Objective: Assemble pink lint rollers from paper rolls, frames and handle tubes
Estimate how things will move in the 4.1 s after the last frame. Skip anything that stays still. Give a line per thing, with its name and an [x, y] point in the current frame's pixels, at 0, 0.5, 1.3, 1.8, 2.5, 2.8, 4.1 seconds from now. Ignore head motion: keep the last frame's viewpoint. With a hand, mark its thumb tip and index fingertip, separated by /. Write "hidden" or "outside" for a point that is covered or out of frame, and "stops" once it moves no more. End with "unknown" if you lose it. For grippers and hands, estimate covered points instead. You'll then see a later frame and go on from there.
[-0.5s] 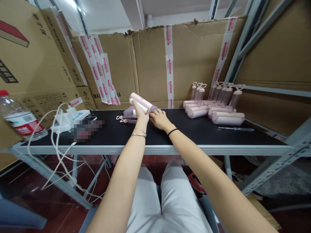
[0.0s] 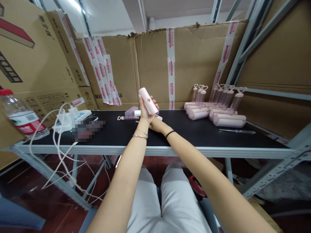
white paper roll: [142, 100] [146, 101] [150, 106] [150, 106] [151, 106] stops
pink roller frame: [148, 102] [153, 103] [155, 106] [157, 106] [158, 107] stops
pink handle tube with heart loop: [150, 113] [172, 103] stops
left hand: [138, 95]/[152, 97] [146, 95]/[154, 102] [152, 98]/[155, 104] [153, 98]/[155, 104] [156, 99]/[155, 104] [155, 100]/[155, 104] [158, 101]/[156, 104]
right hand: [144, 124]/[143, 117] [168, 99]/[170, 101] [168, 99]/[172, 100] [169, 99]/[172, 100] [168, 99]/[172, 101] [167, 101]/[172, 101] [169, 100]/[171, 103]

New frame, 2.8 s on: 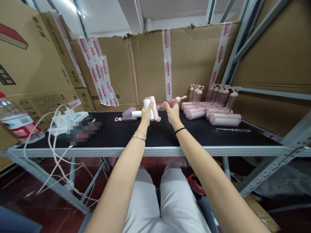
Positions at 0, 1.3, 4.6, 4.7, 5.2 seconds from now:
white paper roll: [148, 107] [150, 108] hidden [165, 110] [162, 111]
pink roller frame: [155, 108] [157, 108] [171, 109] [169, 109] [166, 110]
pink handle tube with heart loop: [171, 103] [171, 104] [182, 108] [181, 108] [178, 108]
right hand: [164, 102]/[169, 102] [165, 101]/[168, 104] [181, 104]/[181, 106] [179, 102]/[179, 106] [175, 104]/[172, 107]

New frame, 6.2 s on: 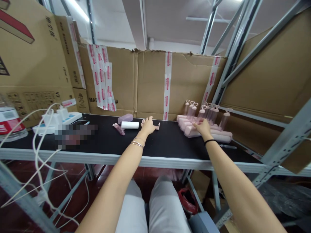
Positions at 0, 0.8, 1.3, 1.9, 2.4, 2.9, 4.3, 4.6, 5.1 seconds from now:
white paper roll: [130, 125] [122, 124] [144, 131] [154, 117] [168, 111] [154, 119] [170, 110] [173, 112] [177, 114]
left hand: [154, 126]/[153, 118] [136, 126]/[135, 123] [142, 117]/[143, 117] [132, 128]/[131, 125] [141, 122]/[141, 116] [144, 114]/[148, 114] [126, 110]/[122, 110] [135, 115]/[131, 114] [146, 122]/[146, 121]
right hand: [193, 124]/[197, 122] [152, 130]/[151, 128] [150, 125]/[148, 122] [153, 122]/[156, 117] [167, 113]/[171, 115] [156, 120]/[158, 120] [173, 110]/[171, 114] [176, 113]/[174, 117] [177, 115]/[177, 119]

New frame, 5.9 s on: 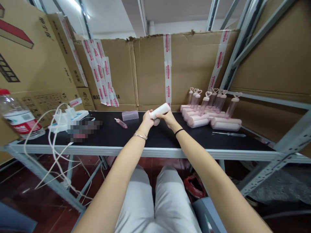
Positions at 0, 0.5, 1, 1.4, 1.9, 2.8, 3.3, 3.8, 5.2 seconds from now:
white paper roll: [160, 111] [161, 109] [163, 105] [149, 106] [161, 111] [151, 106] [146, 106] [144, 104] [149, 105]
pink roller frame: [156, 122] [156, 122] [156, 122] [160, 117] [169, 115] [157, 105] [151, 104] [150, 103] [154, 105]
left hand: [151, 111]/[151, 110] [148, 107]/[158, 105] [155, 103]/[157, 105] [152, 103]/[151, 105] [167, 113]/[165, 109] [153, 101]/[154, 105] [148, 100]/[151, 105] [145, 98]/[149, 103] [148, 99]/[154, 105]
right hand: [156, 115]/[160, 111] [156, 113]/[160, 109] [158, 110]/[162, 109] [161, 118]/[164, 116] [170, 103]/[169, 103] [156, 107]/[158, 112] [152, 107]/[153, 111] [148, 109]/[151, 111] [151, 111]/[152, 111]

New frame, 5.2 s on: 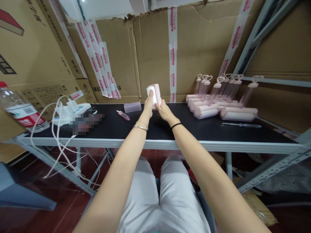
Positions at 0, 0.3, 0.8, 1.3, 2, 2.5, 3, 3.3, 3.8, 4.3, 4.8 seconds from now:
white paper roll: [152, 96] [155, 97] [162, 99] [166, 98] [162, 98] [158, 99] [160, 105] [160, 106] [162, 106] [159, 108] [156, 107]
pink roller frame: [157, 95] [160, 96] [169, 97] [173, 96] [169, 96] [163, 97] [165, 105] [164, 107] [166, 107] [164, 109] [162, 106]
translucent purple roller cover: [133, 107] [133, 107] [136, 106] [158, 97] [153, 98] [156, 99] [158, 105] [158, 106] [160, 106] [157, 108] [155, 108]
pink handle tube with heart loop: [124, 115] [124, 115] [124, 115] [124, 115] [124, 115] [124, 115] [124, 115] [123, 114] [117, 121] [174, 86] [177, 99]
left hand: [151, 89]/[157, 95] [155, 91]/[160, 97] [135, 112]/[132, 100] [159, 93]/[159, 94] [154, 96]/[153, 94] [156, 97]/[153, 94] [154, 99]/[157, 98] [161, 105]/[155, 99] [162, 105]/[157, 100] [159, 101]/[155, 96] [156, 99]/[156, 99]
right hand: [154, 102]/[155, 102] [156, 99]/[159, 102] [165, 96]/[164, 101] [169, 96]/[168, 99] [166, 96]/[166, 100] [161, 97]/[160, 99] [133, 103]/[129, 96] [121, 122]/[120, 118] [124, 123]/[123, 121] [162, 89]/[164, 87] [172, 94]/[175, 98]

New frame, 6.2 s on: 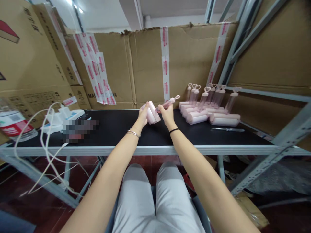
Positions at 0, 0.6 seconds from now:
white paper roll: [151, 114] [203, 122]
pink roller frame: [155, 111] [203, 118]
translucent purple roller cover: [150, 115] [203, 123]
pink handle tube with heart loop: [167, 104] [206, 102]
right hand: [159, 106]/[163, 105] [200, 103]/[200, 100]

